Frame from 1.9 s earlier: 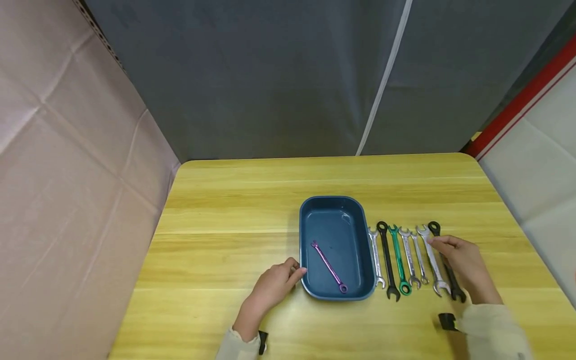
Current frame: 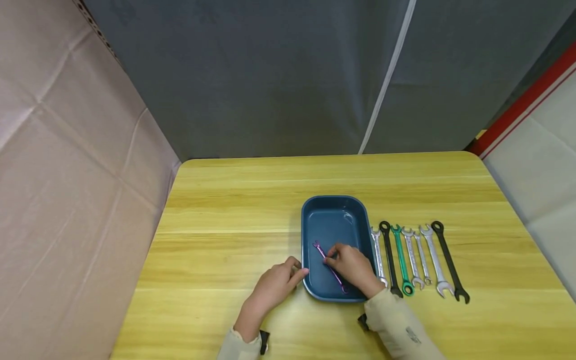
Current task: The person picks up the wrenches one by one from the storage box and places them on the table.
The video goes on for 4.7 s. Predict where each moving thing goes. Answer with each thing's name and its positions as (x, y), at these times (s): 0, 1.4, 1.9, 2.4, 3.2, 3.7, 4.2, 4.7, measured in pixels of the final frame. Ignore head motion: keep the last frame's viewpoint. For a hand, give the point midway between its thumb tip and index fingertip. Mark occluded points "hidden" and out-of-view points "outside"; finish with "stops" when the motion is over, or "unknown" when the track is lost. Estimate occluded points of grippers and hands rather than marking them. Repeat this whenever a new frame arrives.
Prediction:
small purple wrench: (330, 266) (325, 260) (337, 249) (380, 236) (445, 249) (454, 253) (463, 259) (460, 261)
right hand: (326, 262) (327, 265) (338, 247) (382, 238) (447, 251) (464, 258) (468, 264) (462, 263)

